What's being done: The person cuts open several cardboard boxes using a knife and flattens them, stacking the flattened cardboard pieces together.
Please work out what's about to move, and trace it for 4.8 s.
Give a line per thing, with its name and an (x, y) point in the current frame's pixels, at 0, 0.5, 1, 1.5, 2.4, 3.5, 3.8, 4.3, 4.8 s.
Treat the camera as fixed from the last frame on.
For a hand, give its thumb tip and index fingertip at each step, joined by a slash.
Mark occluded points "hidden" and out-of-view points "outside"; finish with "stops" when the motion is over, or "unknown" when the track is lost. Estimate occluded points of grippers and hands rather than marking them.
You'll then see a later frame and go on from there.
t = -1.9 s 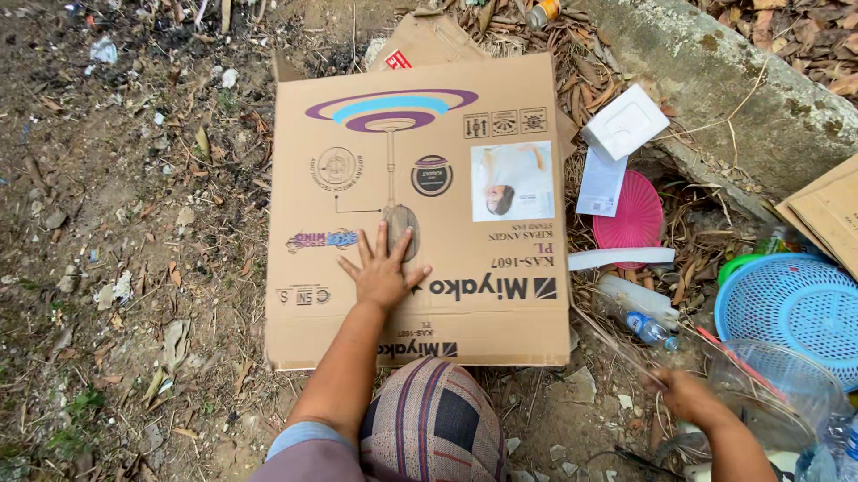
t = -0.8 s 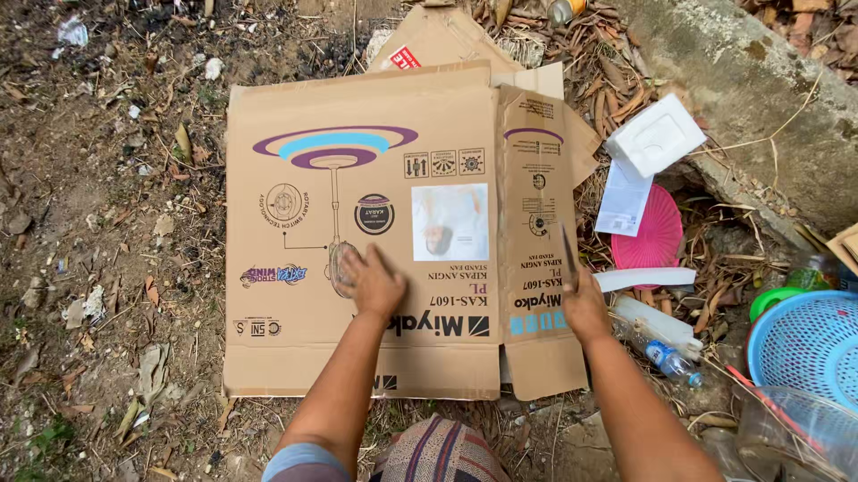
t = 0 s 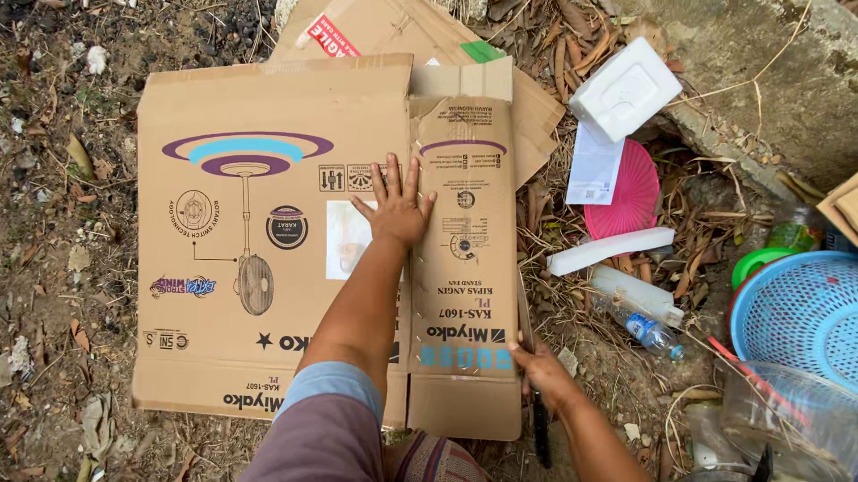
large Miyako fan cardboard box: (328, 248) (315, 290) (310, 334) (298, 362) (297, 349) (296, 399) (358, 398) (372, 357) outside
black-handled knife: (532, 375) (499, 398) hidden hidden (522, 217) (524, 347) (525, 394) stops
left hand: (434, 193)/(414, 157) (454, 144)/(441, 117) (429, 171)/(420, 160) (438, 147)/(412, 125) (423, 181)/(406, 157) (409, 187)/(411, 153) (513, 303)/(468, 237) (517, 369)/(468, 306) (399, 352)/(392, 289)
right hand: (507, 342)/(504, 338) (487, 422)/(500, 417) (498, 441)/(492, 427) (480, 449)/(488, 440) (521, 231)/(532, 233) (436, 156)/(438, 169) (442, 150)/(463, 148) (486, 261)/(481, 250) (396, 219)/(391, 194)

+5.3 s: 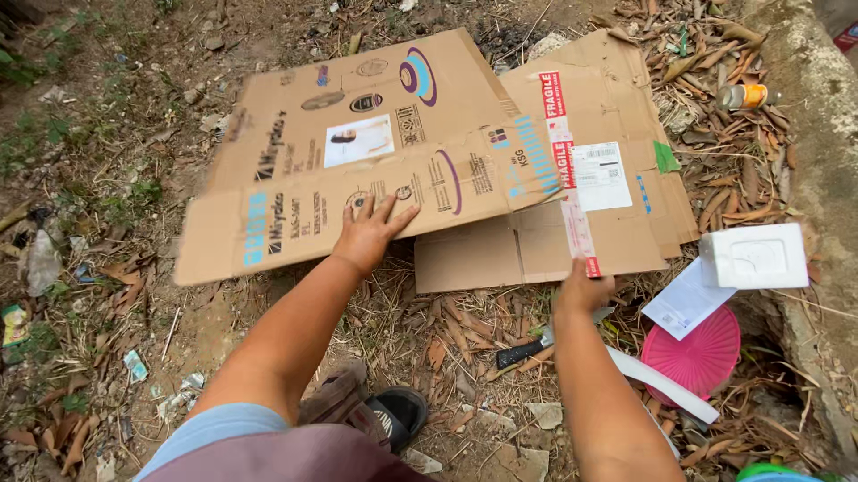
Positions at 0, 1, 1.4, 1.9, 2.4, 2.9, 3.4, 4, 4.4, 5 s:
large Miyako fan cardboard box: (369, 161) (371, 178) (344, 186) (344, 186) (344, 186) (344, 186) (344, 186) (344, 186) (364, 111) (325, 152)
flattened box with red FRAGILE tape: (550, 181) (501, 141) (480, 124) (439, 163) (446, 153) (382, 98) (323, 91) (415, 190) (417, 186) (448, 166)
flattened YUMI cardboard box: (660, 174) (660, 174) (660, 174) (660, 174) (658, 156) (672, 107) (435, 203) (532, 177) (540, 178) (560, 206)
left hand: (371, 232)/(421, 204) (457, 254)/(445, 229) (374, 212)/(355, 197) (343, 249)/(321, 243) (350, 217)/(346, 215) (320, 132)/(314, 126) (270, 118)/(260, 104) (338, 283)/(323, 278) (330, 285)/(306, 272) (321, 260)/(287, 268)

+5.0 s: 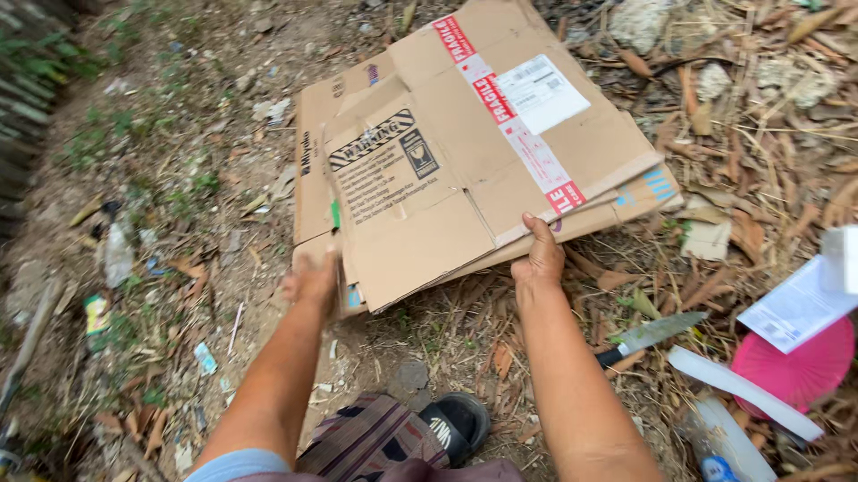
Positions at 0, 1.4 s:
large Miyako fan cardboard box: (328, 154) (658, 15)
flattened box with red FRAGILE tape: (476, 147) (752, 77)
flattened YUMI cardboard box: (610, 194) (732, 148)
left hand: (340, 254)/(307, 260) (580, 140)/(555, 124)
right hand: (529, 216)/(535, 211) (760, 157)/(756, 160)

